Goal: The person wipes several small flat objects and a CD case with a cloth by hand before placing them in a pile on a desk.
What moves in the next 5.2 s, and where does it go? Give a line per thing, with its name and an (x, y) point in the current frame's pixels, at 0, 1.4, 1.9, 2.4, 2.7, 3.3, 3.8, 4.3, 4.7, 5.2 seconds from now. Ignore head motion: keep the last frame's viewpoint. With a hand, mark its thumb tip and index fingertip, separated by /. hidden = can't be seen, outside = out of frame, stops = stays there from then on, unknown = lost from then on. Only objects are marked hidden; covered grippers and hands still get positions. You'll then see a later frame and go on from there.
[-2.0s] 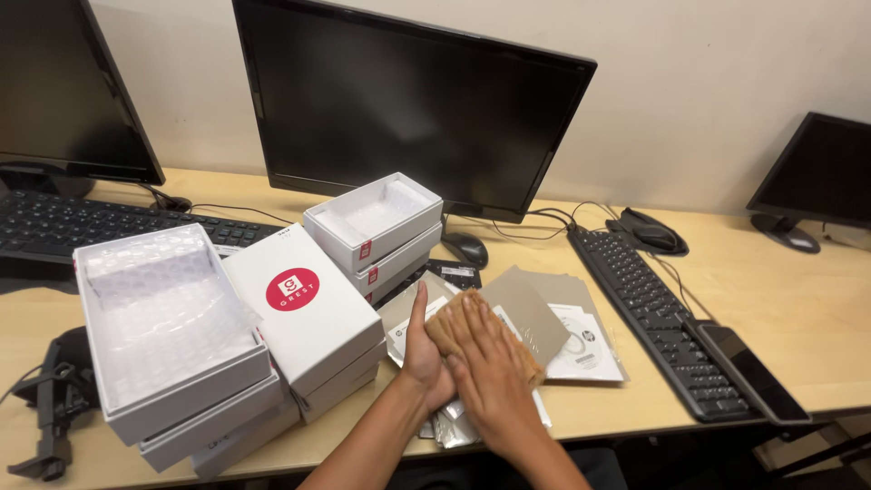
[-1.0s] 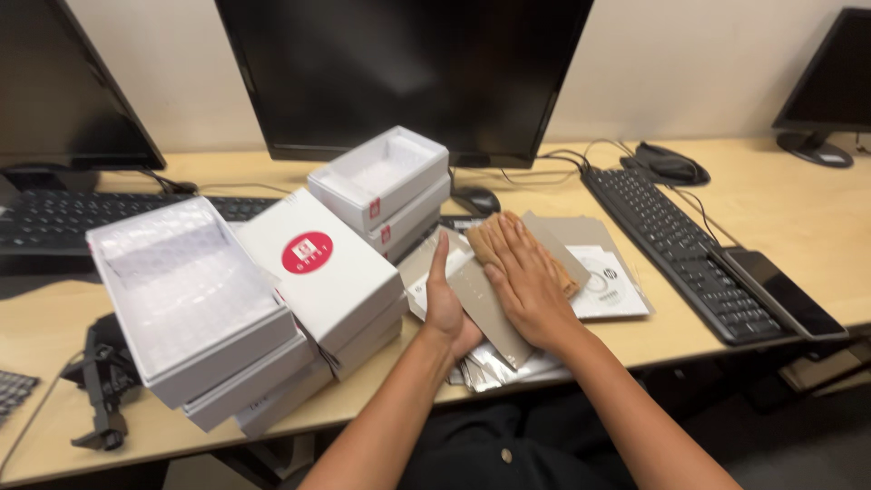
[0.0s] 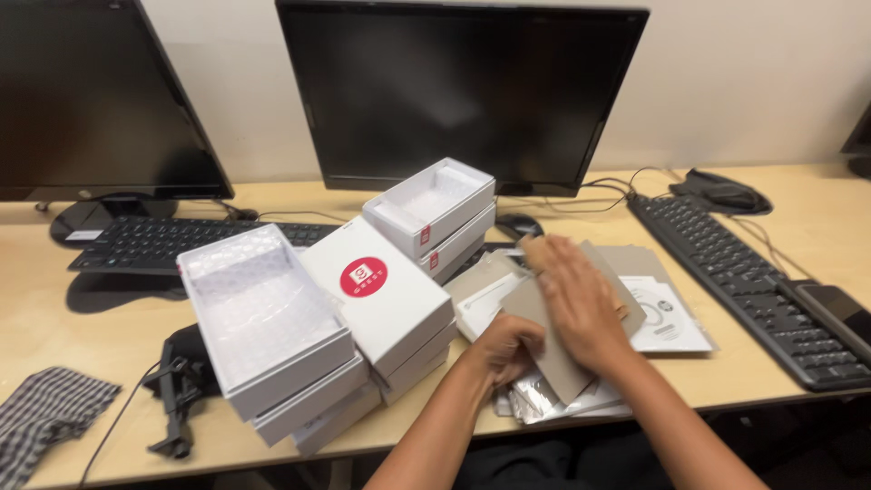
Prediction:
tan cleaning cloth: (565, 274) (592, 262) (626, 251) (582, 269) (610, 245) (608, 247) (599, 269) (578, 286) (625, 263) (637, 270)
plastic-wrapped cardboard CD sleeve: (569, 324) (583, 314) (585, 320) (587, 311) (583, 318) (574, 317) (591, 312) (609, 314) (583, 330) (587, 330)
left hand: (537, 341)/(554, 306) (551, 329)/(551, 301) (565, 334)/(561, 303) (546, 330)/(548, 290) (556, 331)/(559, 299) (557, 333)/(564, 299) (545, 337)/(566, 302) (549, 342)/(570, 302) (557, 344)/(590, 305) (554, 348)/(599, 315)
right hand: (544, 279)/(543, 242) (564, 278)/(550, 253) (608, 263)/(600, 248) (560, 283)/(543, 263) (599, 261)/(585, 244) (598, 254)/(591, 251) (572, 287)/(568, 265) (550, 303)/(547, 287) (630, 269)/(625, 265) (626, 285)/(632, 275)

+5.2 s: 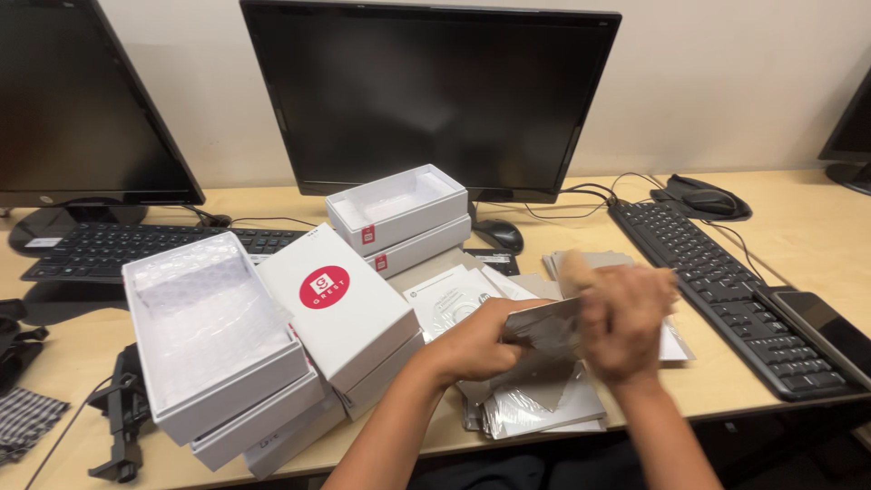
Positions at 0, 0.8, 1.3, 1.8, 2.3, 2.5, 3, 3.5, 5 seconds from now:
tan cleaning cloth: (599, 275) (622, 272) (605, 296) (556, 302) (632, 252) (642, 257) (538, 218) (583, 215) (564, 236)
plastic-wrapped cardboard CD sleeve: (551, 338) (569, 339) (585, 330) (601, 327) (572, 338) (568, 326) (548, 289) (542, 289) (566, 296)
left hand: (517, 357)/(563, 322) (526, 359)/(566, 331) (521, 362)/(552, 339) (520, 361)/(541, 328) (529, 354)/(558, 327) (542, 350)/(557, 311) (536, 304)/(538, 298) (536, 303)/(542, 299) (537, 316)/(531, 302)
right hand: (587, 291)/(595, 281) (615, 288)/(612, 282) (565, 308)/(567, 288) (532, 326)/(517, 290) (656, 264)/(640, 259) (684, 241)/(661, 228) (504, 233)/(525, 219) (540, 223)/(546, 221) (513, 265)/(510, 226)

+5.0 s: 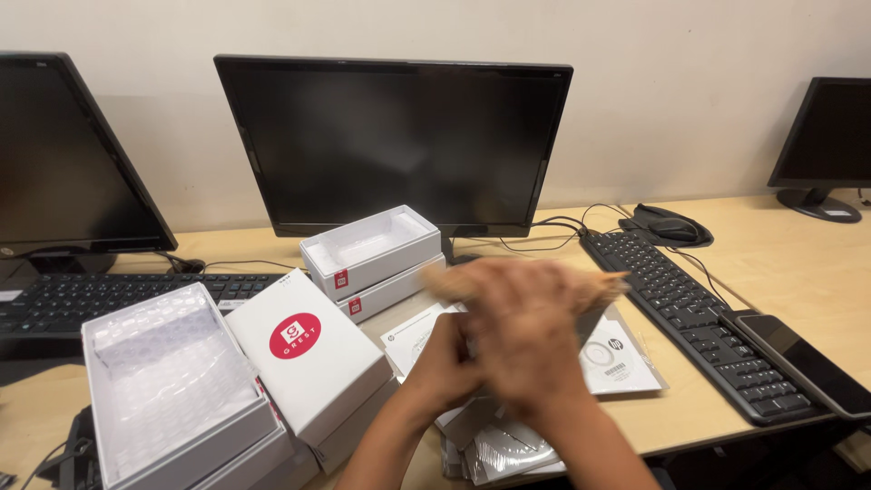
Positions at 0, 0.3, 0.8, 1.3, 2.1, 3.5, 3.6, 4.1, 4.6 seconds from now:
tan cleaning cloth: (517, 282) (514, 286) (529, 286) (569, 274) (559, 269) (561, 254) (570, 260) (571, 349) (575, 265)
plastic-wrapped cardboard CD sleeve: (531, 333) (536, 333) (527, 337) (516, 328) (513, 328) (509, 327) (509, 329) (520, 333) (504, 321)
left hand: (503, 355)/(498, 340) (501, 359)/(499, 322) (500, 352)/(504, 338) (513, 350)/(519, 344) (505, 350)/(513, 343) (510, 346)/(514, 338) (508, 342)/(513, 335) (505, 344)/(513, 337) (501, 336)/(506, 331)
right hand: (471, 312)/(467, 273) (483, 304)/(481, 264) (481, 310)/(479, 273) (552, 288)/(551, 260) (538, 286)/(535, 259) (569, 268)/(566, 244) (592, 268)/(586, 239) (568, 345)/(578, 313) (581, 286)/(594, 254)

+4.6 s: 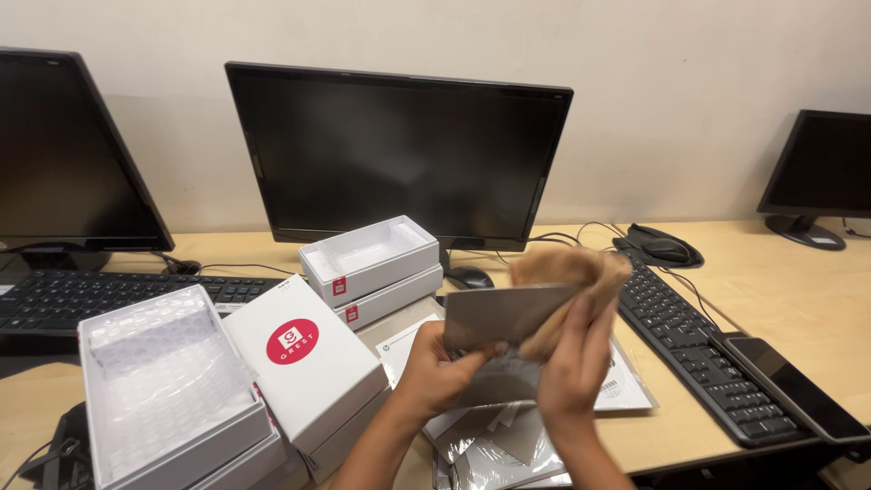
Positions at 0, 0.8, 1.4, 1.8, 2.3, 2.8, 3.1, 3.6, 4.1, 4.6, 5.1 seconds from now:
tan cleaning cloth: (574, 283) (536, 331) (619, 343) (522, 344) (628, 344) (517, 350) (628, 341) (516, 345) (631, 346) (512, 347) (644, 349)
plastic-wrapped cardboard CD sleeve: (504, 335) (551, 374) (555, 383) (586, 373) (555, 381) (582, 383) (556, 379) (583, 376) (558, 380) (584, 378) (563, 382)
left hand: (500, 350)/(505, 344) (511, 372)/(516, 354) (519, 375)/(529, 364) (503, 388)/(515, 348) (520, 376)/(528, 368) (509, 374)/(518, 367) (519, 378)/(527, 366) (502, 386)/(510, 355) (522, 380)/(526, 368) (497, 382)/(503, 349) (525, 380)/(529, 368)
right hand: (580, 304)/(593, 273) (541, 348)/(528, 313) (612, 359)/(606, 320) (516, 372)/(504, 322) (611, 361)/(607, 324) (523, 374)/(506, 324) (631, 365)/(623, 321) (509, 374)/(495, 321) (628, 363)/(618, 318) (505, 372)/(489, 321) (640, 368)/(630, 323)

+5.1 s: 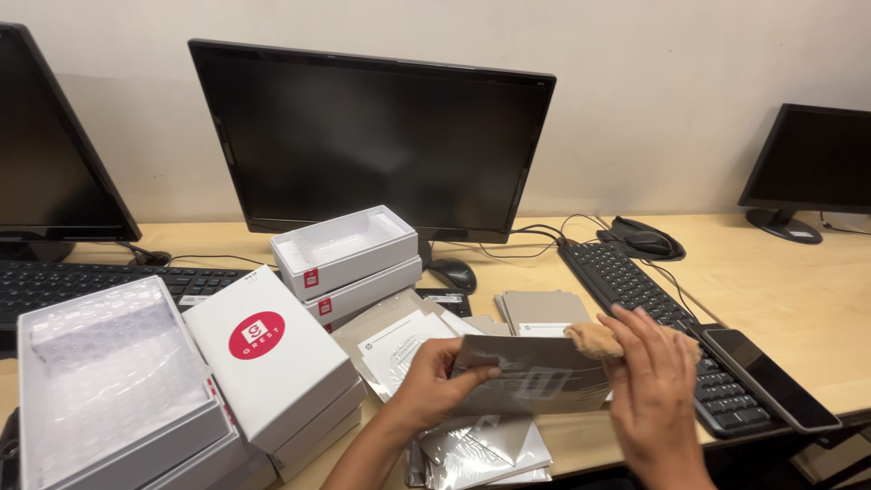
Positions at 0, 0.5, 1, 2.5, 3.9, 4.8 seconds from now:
tan cleaning cloth: (615, 342) (483, 344) (628, 348) (599, 302) (494, 322) (550, 313)
plastic-wrapped cardboard CD sleeve: (535, 376) (561, 378) (536, 383) (515, 364) (499, 357) (483, 357)
left hand: (497, 375)/(502, 362) (474, 383)/(486, 353) (499, 379)/(505, 367) (479, 363)/(483, 350) (415, 322)/(466, 323) (444, 320)/(493, 320)
right hand: (611, 361)/(602, 316) (484, 373)/(467, 321) (613, 361)/(611, 329) (610, 320)/(610, 299) (450, 370)/(468, 315) (530, 336)/(545, 310)

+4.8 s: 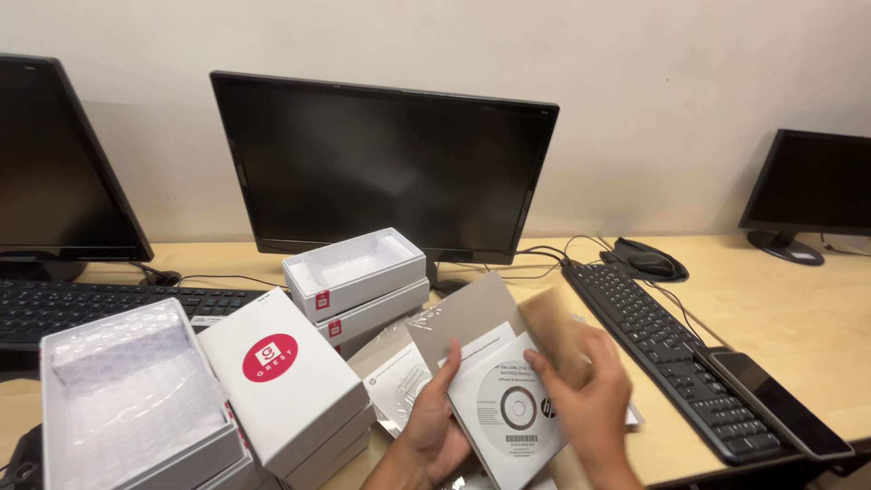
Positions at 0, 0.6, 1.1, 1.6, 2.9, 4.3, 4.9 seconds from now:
tan cleaning cloth: (558, 338) (510, 337) (514, 370) (488, 400) (640, 376) (590, 366) (524, 397)
plastic-wrapped cardboard CD sleeve: (493, 381) (502, 410) (481, 374) (469, 357) (568, 332) (570, 366) (570, 366)
plastic-wrapped cardboard CD sleeve: (494, 432) (494, 432) (494, 432) (494, 432) (494, 432) (516, 419) (456, 372)
left hand: (455, 343)/(502, 344) (427, 349)/(512, 353) (405, 337)/(489, 339) (384, 326)/(466, 325) (544, 392)/(542, 356) (518, 434)/(523, 398) (475, 380)/(408, 306)
right hand: (538, 360)/(553, 334) (483, 355)/(502, 307) (484, 412)/(483, 352) (475, 454)/(450, 397) (631, 345)/(623, 349) (564, 362)/(584, 358) (487, 398)/(519, 361)

